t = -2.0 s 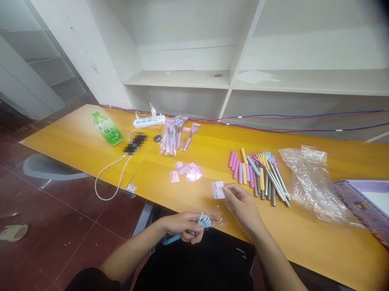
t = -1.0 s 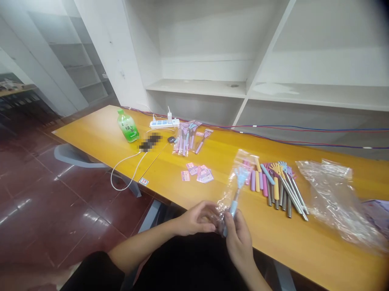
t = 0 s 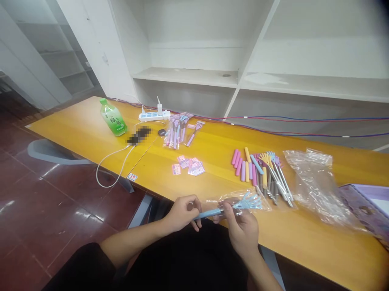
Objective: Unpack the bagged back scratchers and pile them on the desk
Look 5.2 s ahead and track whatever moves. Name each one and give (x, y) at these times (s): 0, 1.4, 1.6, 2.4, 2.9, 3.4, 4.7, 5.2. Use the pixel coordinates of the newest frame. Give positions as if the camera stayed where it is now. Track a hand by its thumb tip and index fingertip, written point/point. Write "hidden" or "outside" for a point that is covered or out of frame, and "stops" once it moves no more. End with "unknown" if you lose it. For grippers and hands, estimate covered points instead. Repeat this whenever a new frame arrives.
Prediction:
blue-claw telescopic back scratcher: (225, 210) (226, 199) (225, 198) (219, 188) (229, 204) (235, 212) (333, 182) (265, 167)
light blue handle grip: (208, 214) (212, 198) (212, 198) (203, 191) (211, 205) (211, 205) (231, 162) (245, 161)
clear plastic sleeve: (234, 206) (241, 200) (250, 196) hidden hidden hidden hidden hidden
left hand: (201, 211)/(199, 211) (200, 199)/(201, 200) (198, 199)/(202, 198) (195, 193)/(199, 195) (200, 205)/(203, 206) (202, 207)/(208, 203) (227, 170)/(234, 161) (245, 161)/(246, 159)
right hand: (224, 203)/(219, 206) (242, 194)/(226, 196) (262, 195)/(236, 186) (350, 150)/(346, 150) (227, 198)/(218, 204) (231, 203)/(225, 213) (308, 179)/(299, 191) (270, 164)/(277, 167)

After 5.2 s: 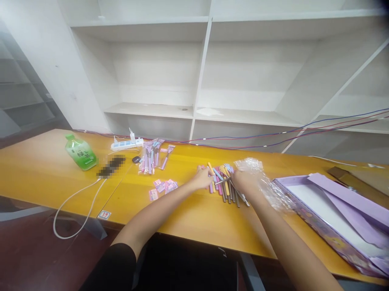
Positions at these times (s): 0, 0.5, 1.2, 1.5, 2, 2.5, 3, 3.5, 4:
blue-claw telescopic back scratcher: (225, 179) (226, 188) stops
light blue handle grip: (208, 177) (217, 175) stops
purple-claw telescopic back scratcher: (167, 157) (167, 155) (178, 157) (189, 234) (174, 263) (170, 264) (167, 260) (165, 256) (160, 260)
purple handle grip: (164, 163) (166, 165) (169, 167) (171, 244) (155, 290) (150, 290) (147, 289) (145, 283) (145, 287)
clear plastic sleeve: (167, 156) (168, 153) (180, 155) (190, 235) (177, 255) (175, 254) (172, 253) (169, 250) (166, 247)
small pink label card: hidden (171, 148) (189, 143) (212, 221) (191, 223) (195, 228) (192, 227) (190, 226) (172, 188)
left hand: (211, 178)/(212, 176) (167, 163)/(169, 162) (171, 168)/(170, 170) (178, 243)/(177, 246) (192, 241)/(194, 231) (190, 244)/(194, 233) (188, 244)/(192, 232) (184, 242)/(189, 238) (177, 230)/(181, 231)

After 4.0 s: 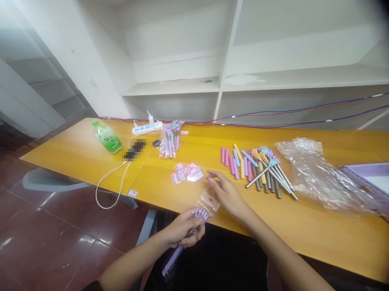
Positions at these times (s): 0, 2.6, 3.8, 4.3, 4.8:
purple-claw telescopic back scratcher: (185, 241) (241, 257) (242, 233) (257, 240) (280, 249)
purple handle grip: (172, 260) (219, 253) (218, 234) (219, 238) (220, 243)
clear plastic sleeve: (190, 230) (337, 146) hidden hidden hidden
left hand: (202, 215)/(205, 215) (222, 265)/(211, 260) (216, 238)/(212, 241) outside (221, 246)/(221, 253)
right hand: (208, 177)/(206, 174) (356, 106)/(340, 132) (225, 224)/(236, 250) outside (271, 242)/(256, 244)

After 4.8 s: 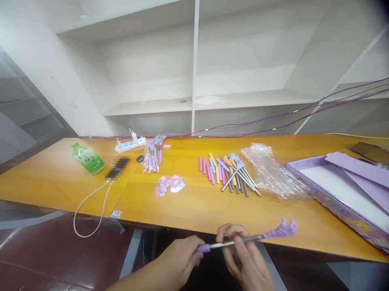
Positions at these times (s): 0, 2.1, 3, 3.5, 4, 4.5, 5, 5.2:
purple-claw telescopic back scratcher: (242, 240) (310, 213) (227, 208) (235, 184) (240, 170) hidden hidden hidden
purple handle grip: (202, 249) (191, 208) (207, 226) (222, 174) (224, 176) (224, 176) (224, 176) hidden
purple-claw telescopic back scratcher: hidden hidden hidden hidden hidden (151, 156) (163, 167) (184, 189)
purple handle grip: hidden hidden hidden hidden hidden hidden (162, 186) (174, 207)
clear plastic sleeve: hidden hidden hidden hidden hidden (151, 156) (164, 164) (185, 186)
small pink label card: hidden hidden hidden hidden hidden hidden (167, 139) (198, 162)
left hand: (201, 250)/(204, 258) (197, 214)/(192, 211) (212, 225)/(208, 238) (228, 180)/(222, 173) (175, 158)/(172, 151) (158, 159)/(150, 155) (161, 159)/(159, 157) (183, 192)/(179, 188)
right hand: (234, 235)/(227, 241) (266, 193)/(259, 209) (263, 180)/(252, 185) unknown

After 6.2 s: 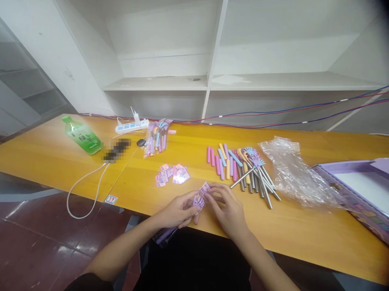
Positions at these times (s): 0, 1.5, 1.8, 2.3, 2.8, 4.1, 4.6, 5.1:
purple-claw telescopic back scratcher: (182, 218) (179, 218) (176, 218) (172, 217) (194, 200) (227, 213) (216, 229) (198, 201)
purple handle grip: (166, 235) (162, 233) (160, 233) (163, 234) (192, 227) (212, 225) (203, 237) (196, 213)
clear plastic sleeve: (185, 215) (194, 210) (198, 210) (192, 203) (201, 182) (264, 165) (284, 156) (295, 151)
small pink label card: (205, 190) (211, 200) (226, 193) (178, 174) stops
left hand: (203, 207)/(206, 193) (204, 215)/(211, 202) (202, 217)/(210, 204) (191, 202)/(195, 203) (193, 196)/(198, 196) (209, 249)/(207, 231) (213, 248)/(215, 252) (199, 212)/(207, 220)
right hand: (209, 196)/(207, 193) (219, 196)/(215, 196) (230, 187)/(229, 190) (191, 166)/(191, 168) (191, 207)/(192, 206) (262, 175)/(250, 191) unknown

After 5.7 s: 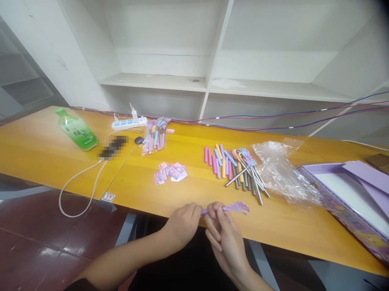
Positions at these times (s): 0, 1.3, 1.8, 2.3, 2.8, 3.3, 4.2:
purple-claw telescopic back scratcher: (224, 209) hidden hidden (263, 166) (264, 185) stops
purple handle grip: (203, 213) hidden (205, 193) (225, 166) (223, 169) stops
left hand: (200, 215)/(199, 221) outside (211, 211)/(210, 192) (231, 174)/(229, 165) (196, 191)/(202, 188) (179, 202)/(183, 206) (179, 206)/(185, 209)

